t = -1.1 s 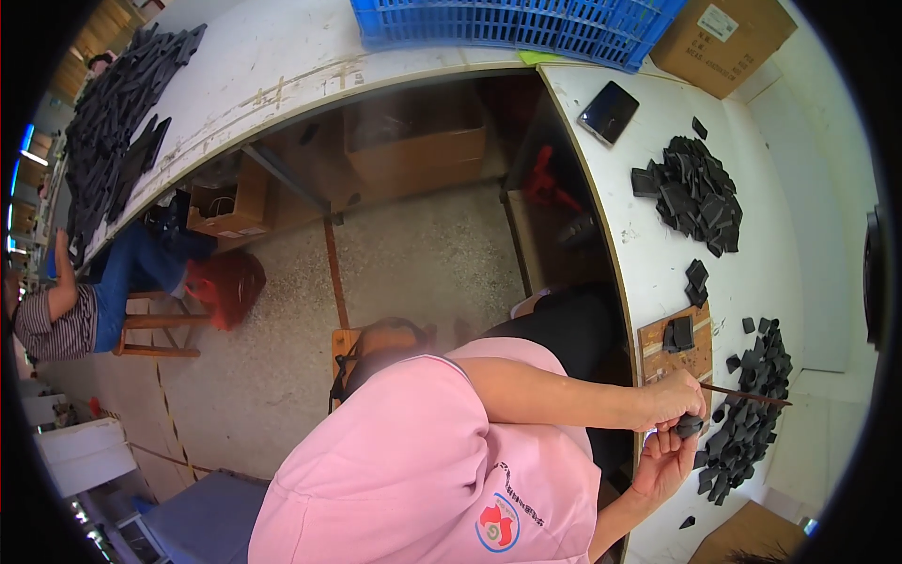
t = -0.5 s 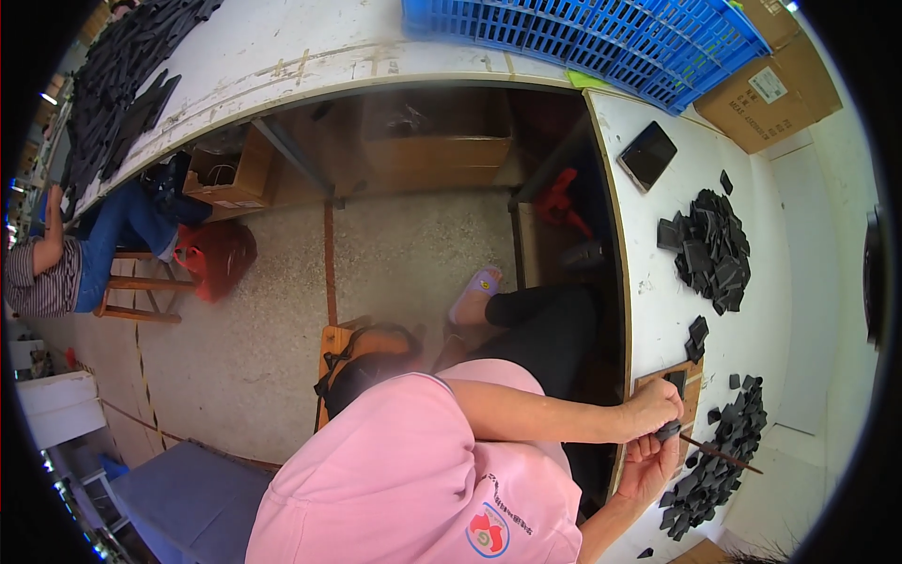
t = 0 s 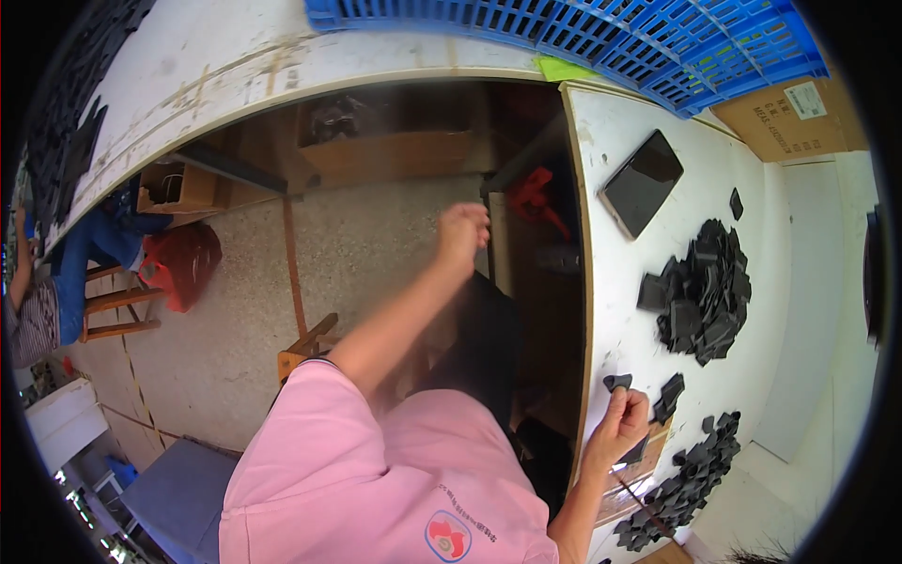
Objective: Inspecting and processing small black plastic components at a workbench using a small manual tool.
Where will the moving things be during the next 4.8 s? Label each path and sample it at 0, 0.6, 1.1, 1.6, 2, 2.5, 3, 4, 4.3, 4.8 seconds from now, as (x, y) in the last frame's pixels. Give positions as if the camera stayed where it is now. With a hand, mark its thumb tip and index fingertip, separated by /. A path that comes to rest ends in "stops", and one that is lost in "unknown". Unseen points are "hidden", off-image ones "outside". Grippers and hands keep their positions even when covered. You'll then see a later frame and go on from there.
small black plastic component: (617, 382) (604, 387) (578, 423) (600, 383) (603, 367) (608, 349) (607, 345) stops
red plastic bag: hidden hidden hidden hidden (431, 160) (396, 157) (321, 165) (309, 202) (267, 225) (218, 207)
left hand: (484, 219)/(489, 213) (482, 134)/(486, 133) (535, 184)/(539, 182) (442, 129)/(448, 129) (334, 189)/(341, 179) (266, 172)/(283, 147) (187, 172)/(206, 144) (196, 257)/(203, 214) (169, 250)/(173, 234) (113, 264)/(123, 242)
right hand: (621, 392)/(618, 405) (609, 393)/(609, 405) (551, 434)/(561, 431) (604, 389)/(604, 400) (607, 372)/(607, 383) (610, 354)/(612, 363) (609, 349)/(610, 357) stops

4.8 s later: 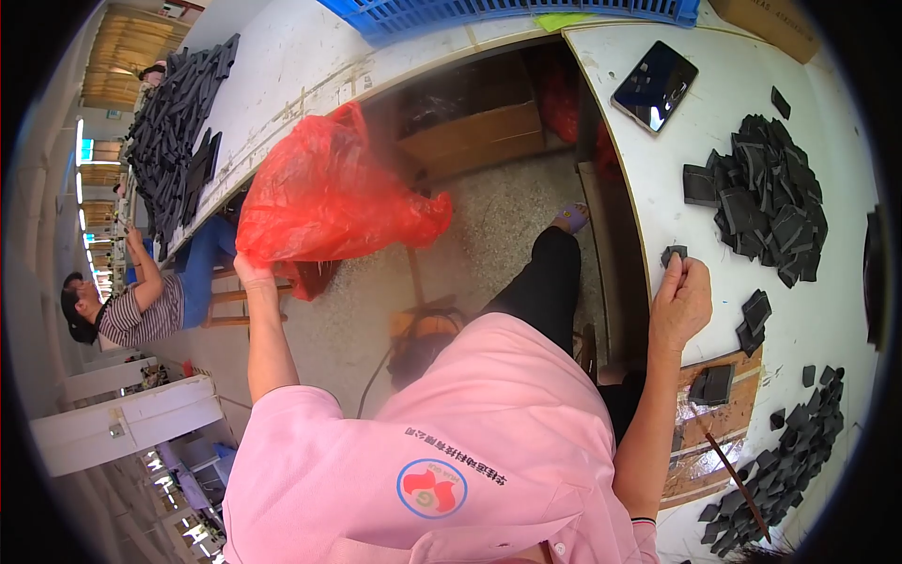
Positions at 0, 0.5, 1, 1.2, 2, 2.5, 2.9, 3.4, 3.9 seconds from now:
small black plastic component: (674, 255) (675, 255) (679, 256) (680, 258) (683, 261) (682, 265) (683, 280) (680, 302) (677, 328)
red plastic bag: (331, 195) (319, 244) (347, 268) (373, 264) (368, 210) (362, 152) (382, 133) (368, 157) hidden
left hand: (241, 237)/(250, 222) (253, 307)/(258, 290) (290, 288)/(301, 272) (315, 270)/(331, 267) (345, 244)/(347, 238) (356, 166)/(348, 165) (387, 123)/(347, 131) (564, 121)/(562, 117) (559, 103)/(554, 104)
right hand: (676, 258)/(679, 268) (677, 258)/(682, 270) (682, 257)/(685, 271) (683, 259)/(686, 272) (686, 262)/(688, 276) (687, 266)/(688, 279) (688, 283)/(688, 298) (684, 302)/(683, 319) (675, 322)/(675, 330)

